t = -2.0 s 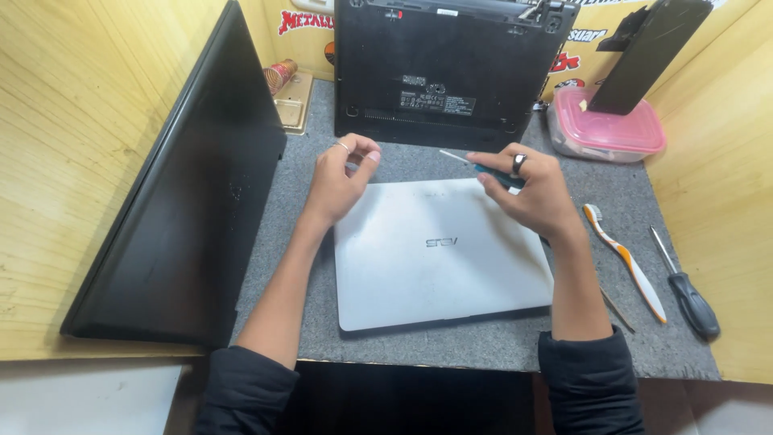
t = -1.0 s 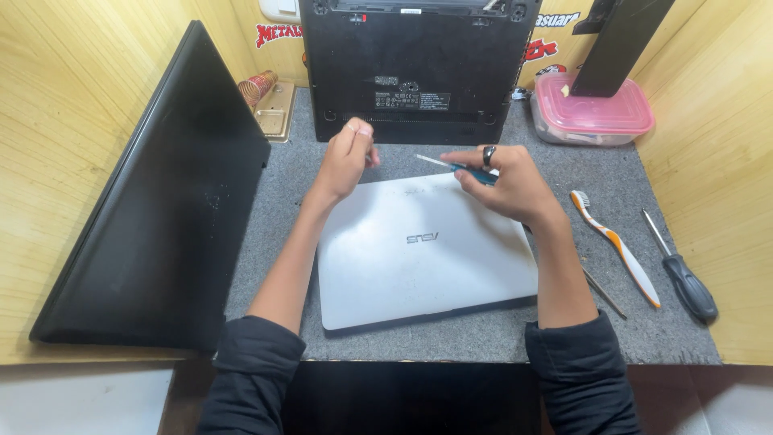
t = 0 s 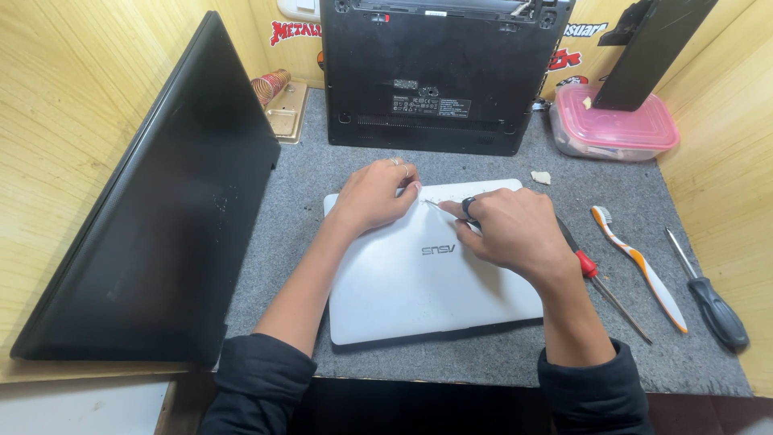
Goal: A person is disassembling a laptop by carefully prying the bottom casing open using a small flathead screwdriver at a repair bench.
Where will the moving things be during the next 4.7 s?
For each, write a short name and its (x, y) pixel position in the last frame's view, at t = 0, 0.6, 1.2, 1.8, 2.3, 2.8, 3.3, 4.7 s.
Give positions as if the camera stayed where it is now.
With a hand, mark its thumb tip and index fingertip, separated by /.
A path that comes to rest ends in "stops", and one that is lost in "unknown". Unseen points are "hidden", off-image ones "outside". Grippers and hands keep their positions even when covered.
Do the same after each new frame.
right hand: (471, 228)/(465, 218) (484, 219)/(481, 221) (491, 221)/(486, 222) (484, 227)/(499, 240) (482, 225)/(499, 244) (482, 225)/(498, 243) (478, 226)/(494, 242) (471, 224)/(483, 239)

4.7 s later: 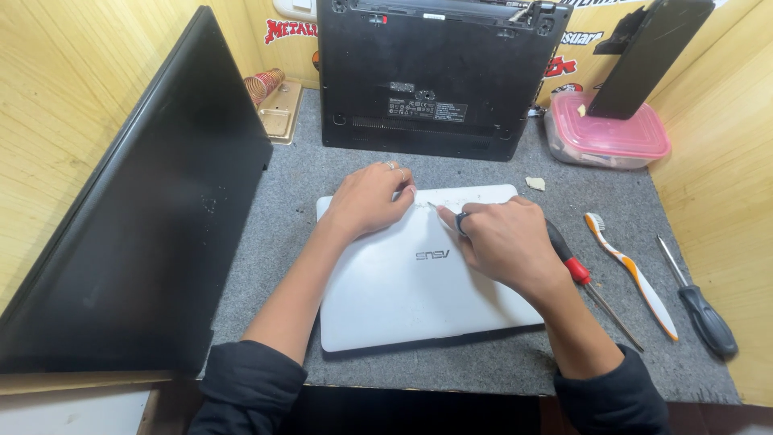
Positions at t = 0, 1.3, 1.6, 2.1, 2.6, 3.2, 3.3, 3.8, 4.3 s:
right hand: (465, 229)/(477, 244) (458, 238)/(466, 245) stops

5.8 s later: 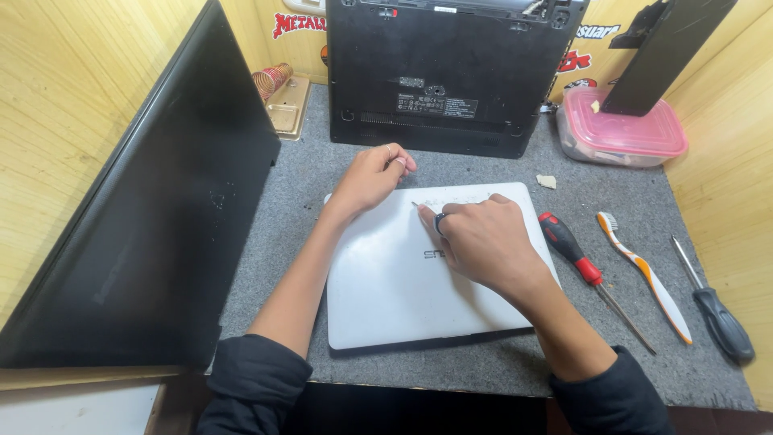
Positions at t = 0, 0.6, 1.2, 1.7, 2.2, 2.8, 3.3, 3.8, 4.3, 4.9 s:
small teal-handled flathead screwdriver: (438, 228) (493, 219) (480, 228) (482, 230) (482, 229) (483, 229) (483, 229) (483, 227) (488, 230) (482, 225)
left hand: (399, 160)/(413, 171) (408, 168)/(415, 180) (417, 182)/(413, 187) (427, 191)/(413, 189) stops
right hand: (450, 235)/(456, 242) (495, 229)/(507, 236) (484, 231)/(497, 245) (486, 226)/(502, 247) (485, 227)/(498, 246) (489, 228)/(500, 247) (492, 231)/(504, 249) (491, 230)/(503, 245) (494, 234)/(504, 245) (492, 232)/(497, 236)

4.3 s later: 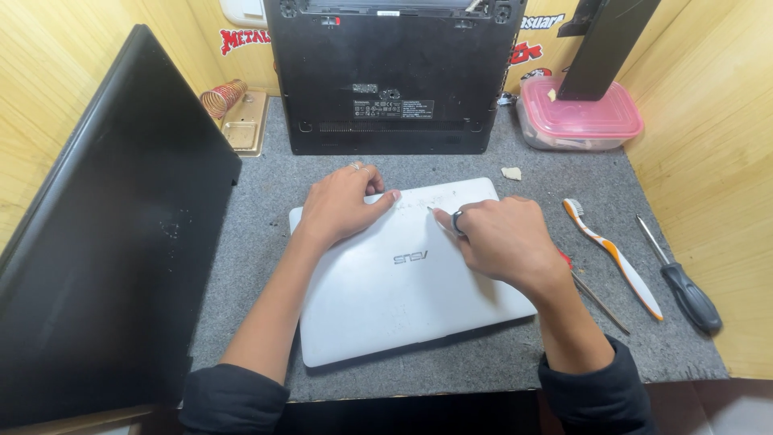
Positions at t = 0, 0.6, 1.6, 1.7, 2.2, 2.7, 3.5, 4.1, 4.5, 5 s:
small teal-handled flathead screwdriver: (458, 230) (452, 225) (449, 227) (451, 230) (451, 230) (487, 203) (493, 194) (479, 193) (476, 195) (481, 215)
left hand: (395, 194)/(381, 194) (395, 194)/(382, 194) (394, 195)/(381, 195) (393, 194)/(381, 194) (394, 194)/(381, 194) (394, 195)/(382, 195) (486, 307)/(491, 282) (401, 235)/(407, 209) (402, 222)/(405, 188) (403, 215)/(399, 176)
right hand: (464, 233)/(476, 242) (462, 231)/(468, 234) (458, 232)/(469, 243) (460, 233)/(470, 244) (461, 233)/(471, 245) (484, 208)/(497, 218) (487, 193)/(490, 195) (472, 191)/(472, 189) (472, 195)/(465, 187) (481, 222)/(470, 211)

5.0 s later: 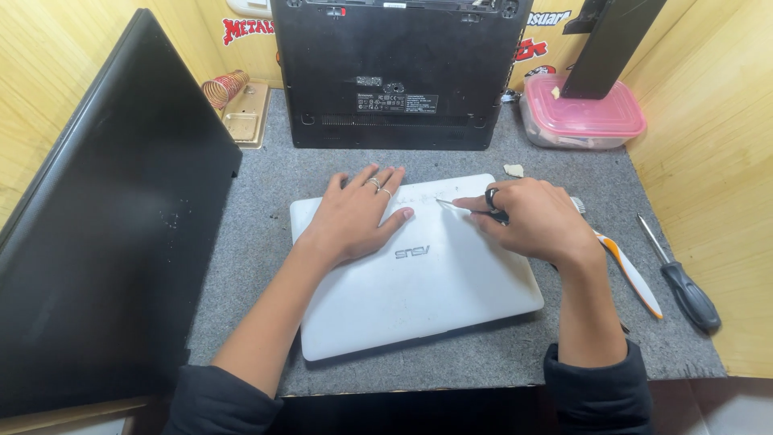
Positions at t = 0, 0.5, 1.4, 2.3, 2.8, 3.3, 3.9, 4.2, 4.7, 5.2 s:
right hand: (485, 219)/(475, 208) (482, 219)/(476, 212) (475, 224)/(472, 219) (472, 226)/(474, 224) (473, 223)/(479, 222) (476, 220)/(484, 224) (478, 220)/(475, 213) (479, 225)/(475, 216) (477, 224)/(473, 214) (473, 219)/(468, 212)

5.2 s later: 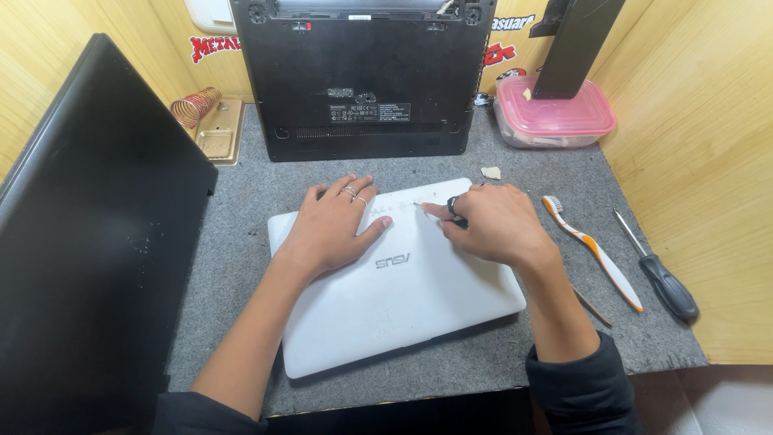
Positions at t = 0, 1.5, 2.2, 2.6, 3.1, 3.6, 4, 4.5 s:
right hand: (450, 223)/(446, 216) (449, 224)/(457, 222) (444, 227)/(451, 226) (444, 233)/(450, 232) (446, 234)/(455, 234) (445, 231)/(456, 238) (456, 226)/(462, 225) (455, 229)/(462, 228)

